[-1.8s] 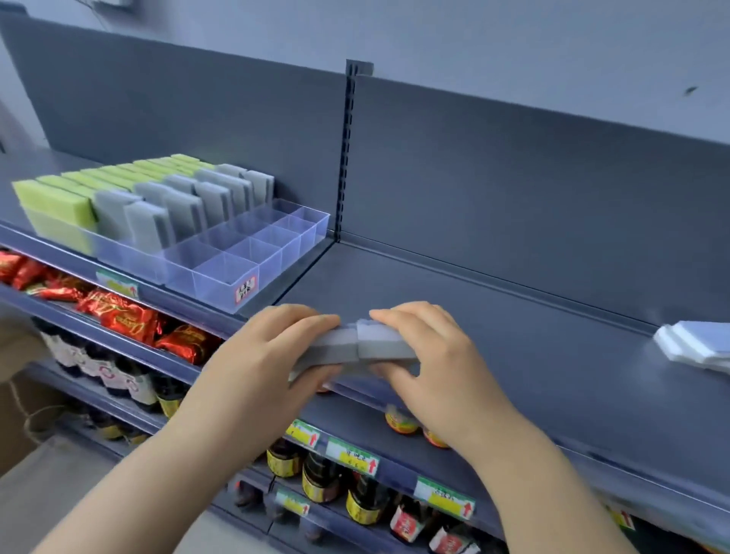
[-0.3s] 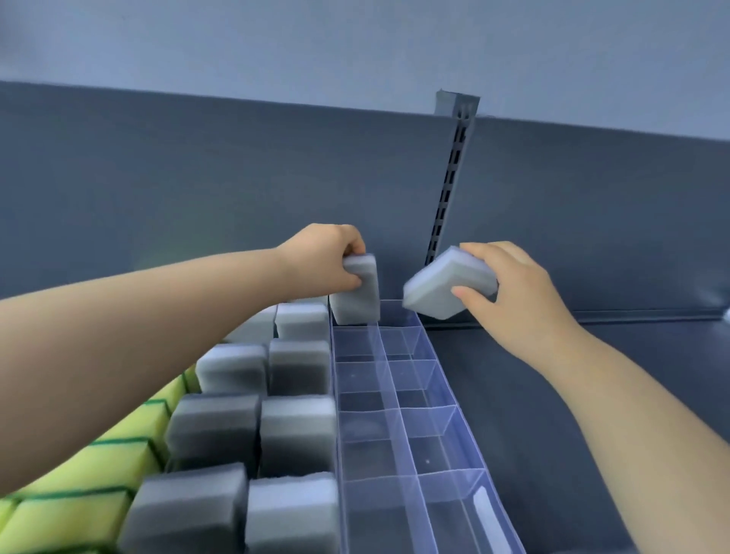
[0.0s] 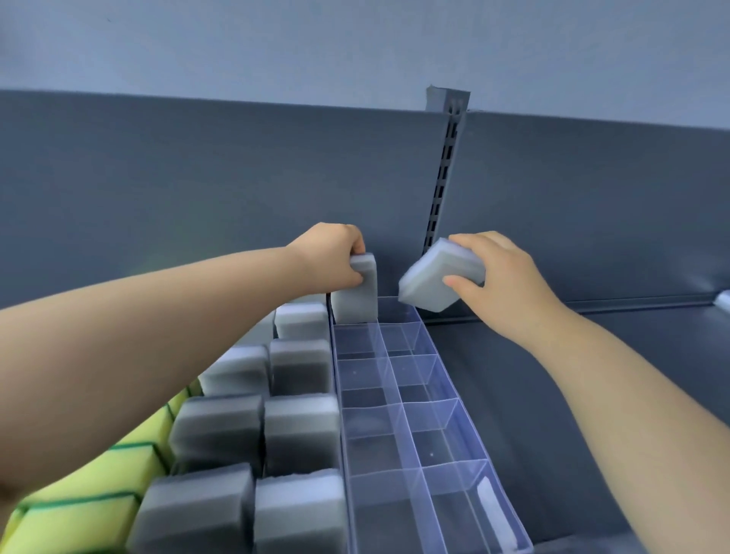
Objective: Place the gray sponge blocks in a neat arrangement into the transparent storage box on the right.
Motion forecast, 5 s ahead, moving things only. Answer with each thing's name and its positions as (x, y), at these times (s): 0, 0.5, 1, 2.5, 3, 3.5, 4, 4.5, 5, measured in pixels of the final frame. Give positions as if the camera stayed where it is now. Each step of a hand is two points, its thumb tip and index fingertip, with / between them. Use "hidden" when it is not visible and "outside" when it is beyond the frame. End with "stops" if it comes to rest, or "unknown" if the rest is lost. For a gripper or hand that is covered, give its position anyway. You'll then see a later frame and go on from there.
gray sponge block: (439, 276) (422, 271) (409, 281) (395, 299) stops
left hand: (355, 271)/(357, 256) (361, 293)/(356, 273) (361, 295)/(358, 275) (359, 286)/(365, 272) (468, 327)/(465, 307) outside outside outside outside
right hand: (449, 270)/(448, 231) (430, 262)/(426, 227) (416, 271)/(409, 246) (394, 296)/(389, 261) (481, 341)/(476, 307) outside outside outside outside

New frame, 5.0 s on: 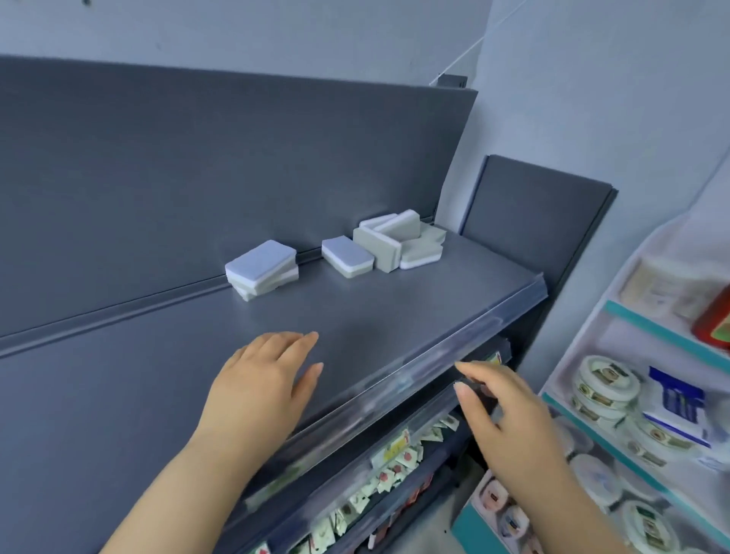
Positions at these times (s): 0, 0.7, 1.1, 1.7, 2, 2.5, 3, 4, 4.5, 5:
gray sponge block: (347, 256) (347, 256) (347, 256) (347, 260) (355, 270) (378, 297) (310, 438) hidden hidden hidden
gray sponge block: (378, 248) (379, 245) (391, 218) (405, 240) (413, 255) (411, 281) (348, 365) outside hidden hidden
left hand: (315, 366)/(308, 345) (355, 279)/(339, 277) (362, 255)/(356, 246) (355, 295)/(362, 267) (377, 277)/(371, 270) (393, 304)/(375, 273) (334, 458)/(305, 412) unknown
right hand: (457, 388)/(449, 365) (394, 240)/(391, 227) (403, 218)/(409, 194) (425, 233)/(424, 219) (435, 248)/(437, 227) (433, 283)/(437, 252) (376, 372)/(355, 329) unknown

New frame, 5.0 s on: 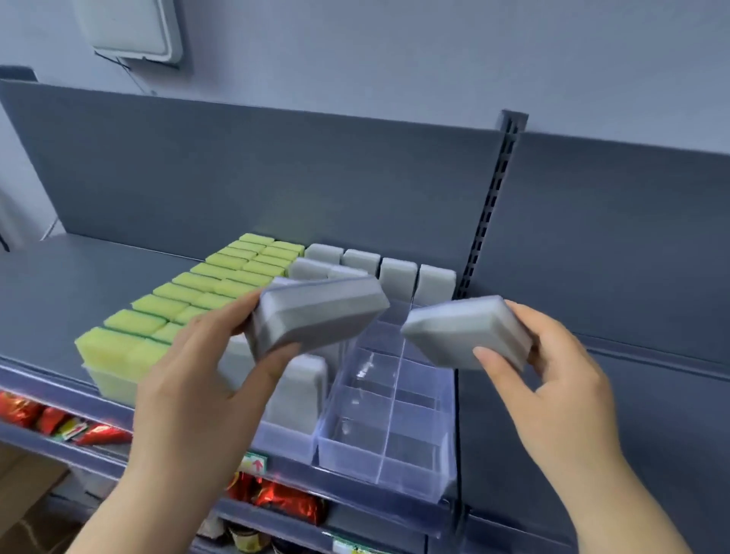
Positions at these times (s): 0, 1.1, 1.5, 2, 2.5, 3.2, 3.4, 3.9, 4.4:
gray sponge block: (317, 314) (396, 251) (391, 272) (389, 288) (392, 301) (393, 303) (393, 302) (390, 293) (390, 293)
gray sponge block: (465, 334) (469, 265) (472, 276) (463, 280) (463, 284) (430, 306) stops
left hand: (290, 354)/(272, 292) (387, 246)/(399, 212) (388, 262)/(390, 245) (394, 280)/(399, 263) (394, 296)/(397, 281) (393, 300)/(398, 284) (393, 298)/(393, 284) (382, 275)/(385, 260) (265, 296)/(269, 294)
right hand: (477, 356)/(500, 309) (476, 273)/(486, 237) (481, 284)/(497, 248) (474, 289)/(487, 255) (473, 290)/(482, 258) (430, 303)/(428, 276) (429, 301)/(428, 273) (422, 291)/(422, 257) (283, 313)/(282, 280)

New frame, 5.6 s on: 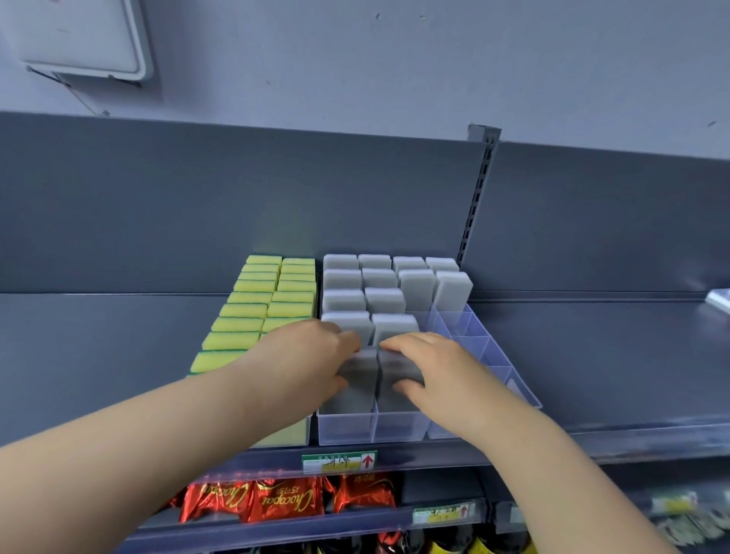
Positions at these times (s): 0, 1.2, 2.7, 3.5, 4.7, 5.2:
gray sponge block: (721, 298) (721, 298) (721, 298) outside outside outside
left hand: (355, 366)/(361, 338) outside outside outside outside outside
right hand: (391, 371)/(373, 328) outside outside outside outside outside

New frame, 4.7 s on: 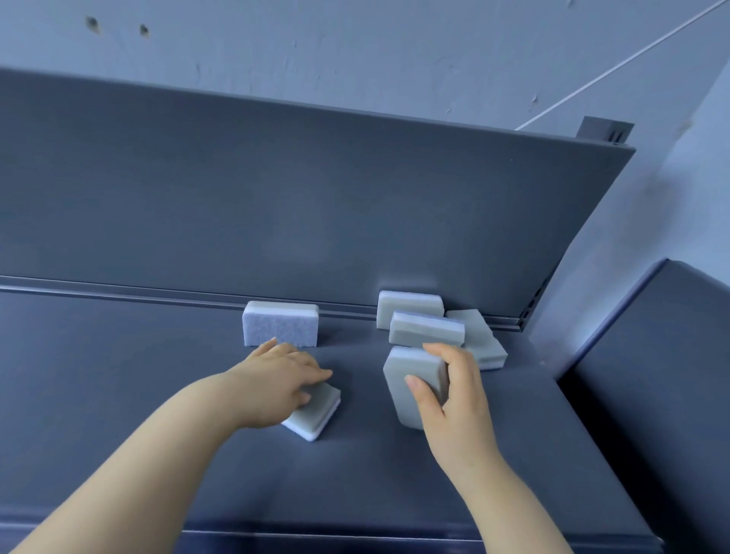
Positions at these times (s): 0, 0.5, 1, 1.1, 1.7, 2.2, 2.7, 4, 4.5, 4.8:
gray sponge block: (306, 408) (339, 405) (357, 376) (339, 381) outside hidden outside outside outside outside
gray sponge block: (414, 386) (439, 404) (437, 410) (425, 410) outside outside outside outside outside outside
left hand: (312, 381)/(339, 359) (343, 380)/(351, 365) (354, 392)/(368, 352) (335, 399)/(339, 370) outside unknown
right hand: (409, 377)/(421, 349) (430, 408)/(459, 388) (429, 417)/(445, 378) (423, 423)/(436, 381) outside unknown

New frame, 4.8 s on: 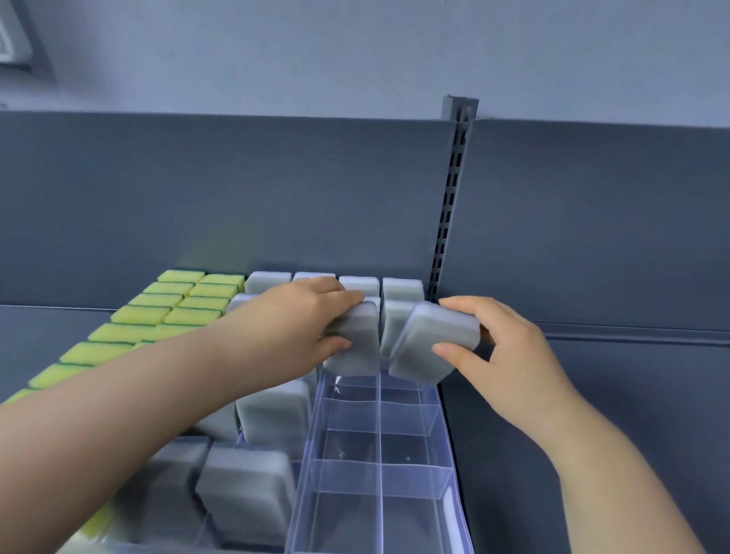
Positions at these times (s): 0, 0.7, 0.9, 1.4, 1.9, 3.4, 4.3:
gray sponge block: (352, 339) (357, 347) (358, 350) (359, 358) (358, 369) stops
gray sponge block: (433, 343) (431, 344) (432, 345) (433, 342) (430, 341) (410, 365) (410, 368)
left hand: (360, 330)/(379, 281) (371, 330)/(388, 292) (368, 334)/(383, 301) (365, 345)/(371, 321) (356, 364)/(353, 347) (367, 350)/(386, 315) (362, 346)/(383, 322)
right hand: (435, 343)/(433, 299) (435, 343)/(434, 303) (436, 344)/(433, 303) (435, 341)/(435, 302) (433, 340)/(431, 302) (403, 359)/(399, 311) (412, 359)/(401, 327)

